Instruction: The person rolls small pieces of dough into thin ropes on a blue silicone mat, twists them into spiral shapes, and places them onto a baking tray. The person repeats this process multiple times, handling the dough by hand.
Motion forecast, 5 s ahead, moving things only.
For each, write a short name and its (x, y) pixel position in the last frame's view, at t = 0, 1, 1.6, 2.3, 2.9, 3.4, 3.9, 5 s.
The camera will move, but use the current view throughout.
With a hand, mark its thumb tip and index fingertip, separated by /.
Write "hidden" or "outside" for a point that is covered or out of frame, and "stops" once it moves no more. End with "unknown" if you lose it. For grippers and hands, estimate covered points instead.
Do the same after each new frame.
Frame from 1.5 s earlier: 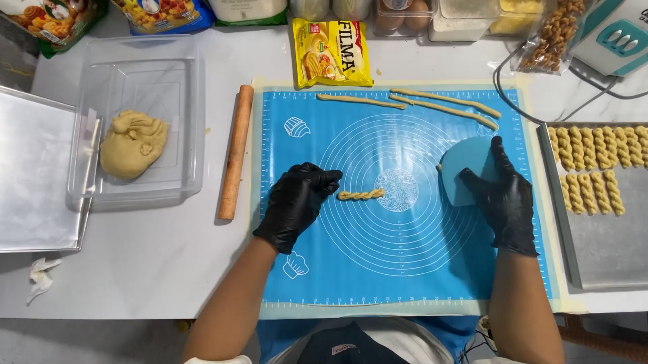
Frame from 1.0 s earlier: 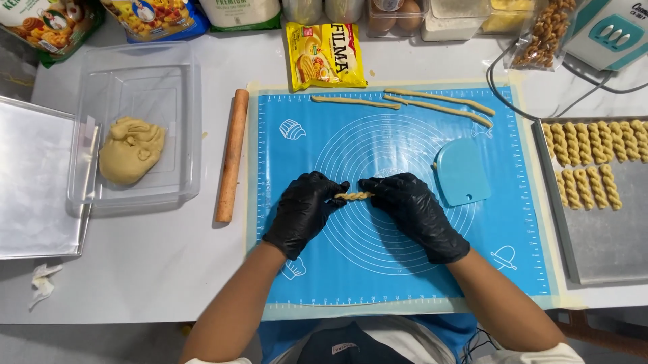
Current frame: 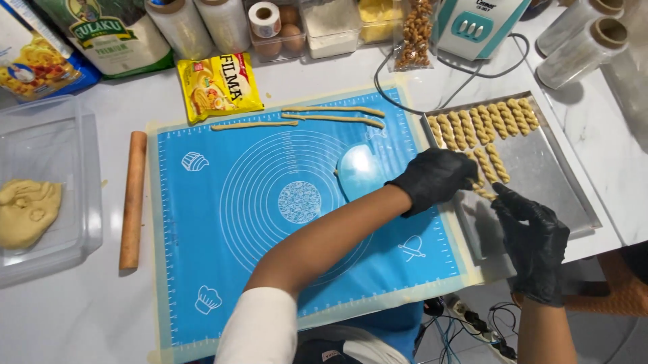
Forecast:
twisted dough piece: (484, 192) (509, 160) (509, 157) (503, 164) (503, 164) (503, 164) (503, 164) hidden
thin dough rope: (254, 124) (254, 124) (254, 124) (254, 124) (254, 124) (257, 125) (276, 134) (258, 199)
left hand: (468, 182)/(469, 183) (513, 142)/(502, 139) (468, 131)/(505, 127) (214, 200)/(222, 180) (201, 168)/(202, 147) (218, 128)/(218, 126) (254, 111)/(260, 115) (217, 208)/(221, 203)
right hand: (498, 203)/(503, 186) (519, 175)/(520, 166) (521, 174)/(521, 163) (424, 130)/(425, 121) (374, 132)/(379, 121) (383, 120)/(384, 113) (310, 154)/(290, 150) (301, 189)/(293, 185)

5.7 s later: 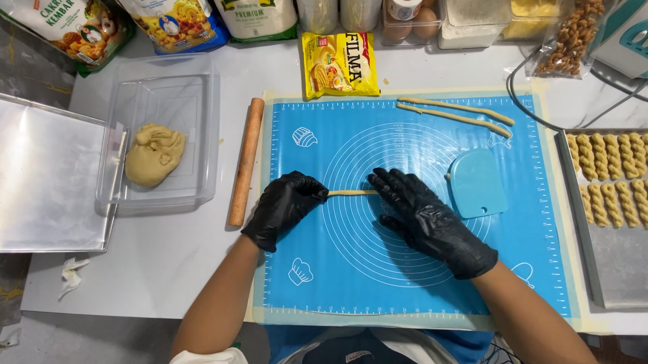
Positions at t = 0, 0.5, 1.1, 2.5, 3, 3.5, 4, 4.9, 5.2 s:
left hand: (326, 194)/(325, 188) (318, 190)/(315, 186) (355, 202)/(359, 185) (332, 189)/(333, 167) (347, 198)/(353, 184) (327, 192)/(329, 173) (319, 196)/(319, 173) (348, 212)/(336, 175) (353, 190)/(362, 157)
right hand: (378, 220)/(368, 181) (372, 227)/(366, 188) (371, 226)/(365, 185) (373, 226)/(366, 185) (375, 226)/(366, 186) (375, 226)/(366, 186) (374, 226)/(366, 187) (381, 209)/(391, 164) (363, 253)/(376, 202)

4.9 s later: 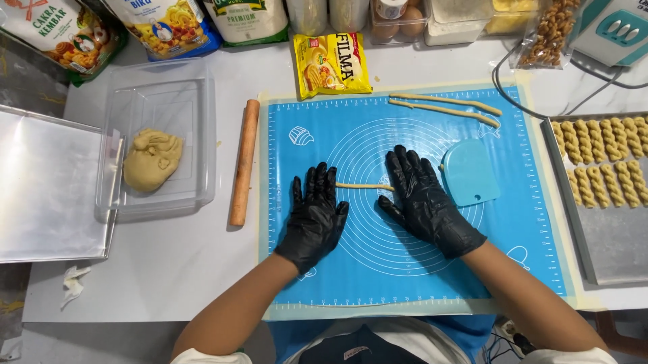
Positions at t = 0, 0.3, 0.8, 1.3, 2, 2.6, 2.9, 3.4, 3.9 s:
thin dough rope: (364, 186) (361, 186) (356, 187) (357, 189) (364, 194) (368, 193) (369, 194) stops
left hand: (347, 205)/(334, 168) (351, 183)/(359, 150) (334, 163)/(356, 148) (351, 150)/(358, 141) (346, 222)/(339, 189) (335, 199)/(344, 171) (343, 216)/(345, 185) (335, 197)/(350, 169) (321, 195)/(344, 175)
right hand: (379, 200)/(386, 156) (364, 243)/(374, 193) (384, 234)/(375, 214) (393, 215)/(383, 205) (401, 203)/(383, 180) (407, 204)/(396, 175) (405, 214)/(391, 178) (413, 235)/(405, 205) (422, 233)/(405, 203)

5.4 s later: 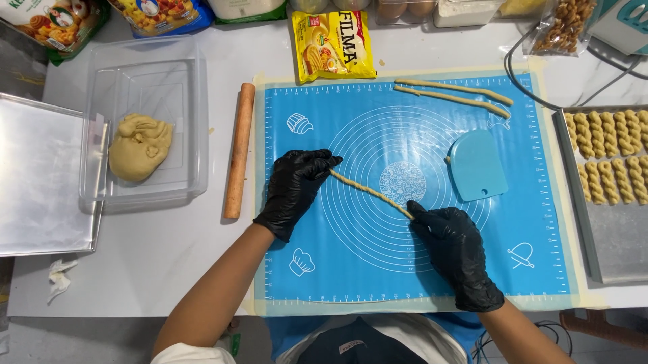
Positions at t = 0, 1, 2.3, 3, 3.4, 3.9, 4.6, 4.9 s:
thin dough rope: (372, 191) (386, 208) (390, 226) (394, 206) (371, 190) (384, 189) (379, 191) (377, 189)
left hand: (340, 176)/(337, 158) (355, 193)/(352, 185) (390, 217)/(386, 207) (381, 193)/(371, 200) (344, 180)/(375, 194) (356, 185)/(374, 173) (368, 193)/(372, 178) (356, 188)/(362, 180)
right hand: (413, 223)/(412, 213) (433, 213)/(429, 195) (394, 221)/(391, 186) (393, 204)/(382, 189) (386, 212)/(377, 195) (400, 191)/(402, 174) (395, 190)/(390, 173) (390, 185)/(380, 174)

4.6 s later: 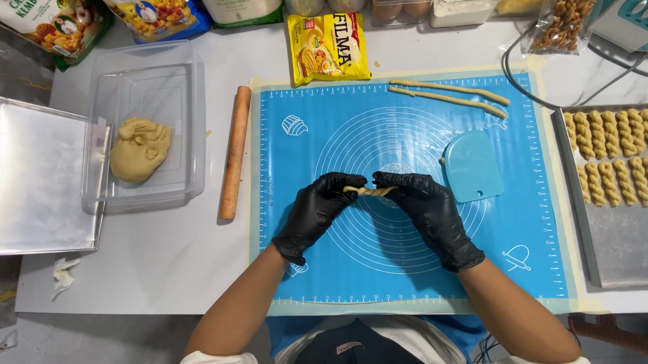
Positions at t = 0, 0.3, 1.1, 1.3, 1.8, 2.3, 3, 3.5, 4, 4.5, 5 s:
thin dough rope: (370, 191) (369, 189) (368, 188) (378, 188) (367, 190) (364, 191) (365, 191) (357, 190) (361, 189) (355, 190) (365, 194)
light blue plastic dough scraper: (472, 167) (472, 167) (472, 167) (472, 167) (454, 153) (464, 160) (402, 170) (405, 166) (453, 163) stops
left hand: (359, 193)/(363, 178) (348, 188)/(354, 180) (354, 195)/(361, 182) (359, 199)/(379, 179) (361, 205)/(384, 184) (349, 201)/(383, 185) (359, 200)/(371, 180) (363, 191)/(358, 166) (354, 194)/(353, 181) (354, 194)/(355, 185) (359, 192)/(363, 180)
right hand: (384, 189)/(380, 173) (382, 185)/(372, 173) (381, 187)/(377, 174) (438, 157)/(466, 116) (453, 166)/(466, 160) (465, 168)/(473, 138) (389, 199)/(391, 164) (387, 194)/(393, 156) (410, 174)/(409, 150) (373, 191)/(362, 185) (377, 190)/(366, 183)

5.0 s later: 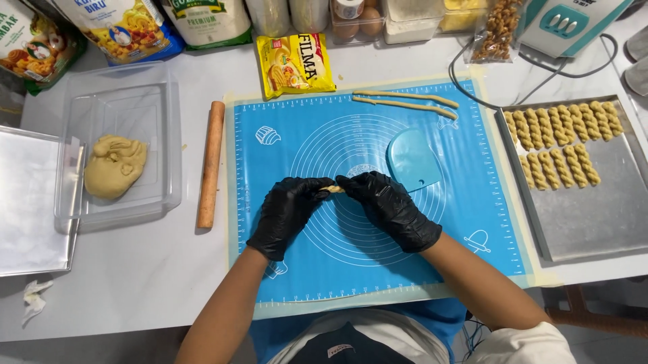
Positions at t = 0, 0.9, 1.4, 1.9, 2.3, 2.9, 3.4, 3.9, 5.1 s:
thin dough rope: (332, 188) (609, 178) (601, 167) (599, 166) (608, 168) (607, 162) (592, 165) (609, 167) (609, 167)
light blue plastic dough scraper: (414, 159) (414, 159) (414, 159) (414, 159) (414, 159) (414, 159) (414, 159) (414, 160) (455, 149)
left hand: (330, 191)/(333, 179) (587, 165)/(601, 166) (602, 156)/(593, 143) (596, 157)/(591, 141) (599, 150)/(596, 145) (477, 132)/(531, 127) (309, 183)/(331, 163) (301, 192)/(321, 178) (405, 165)/(408, 153)
right hand: (347, 189)/(337, 184) (622, 192)/(629, 182) (614, 175)/(614, 170) (610, 180)/(613, 173) (625, 186)/(625, 167) (605, 166)/(611, 143) (590, 155)/(588, 144) (411, 163)/(446, 113) (464, 136)/(465, 123)

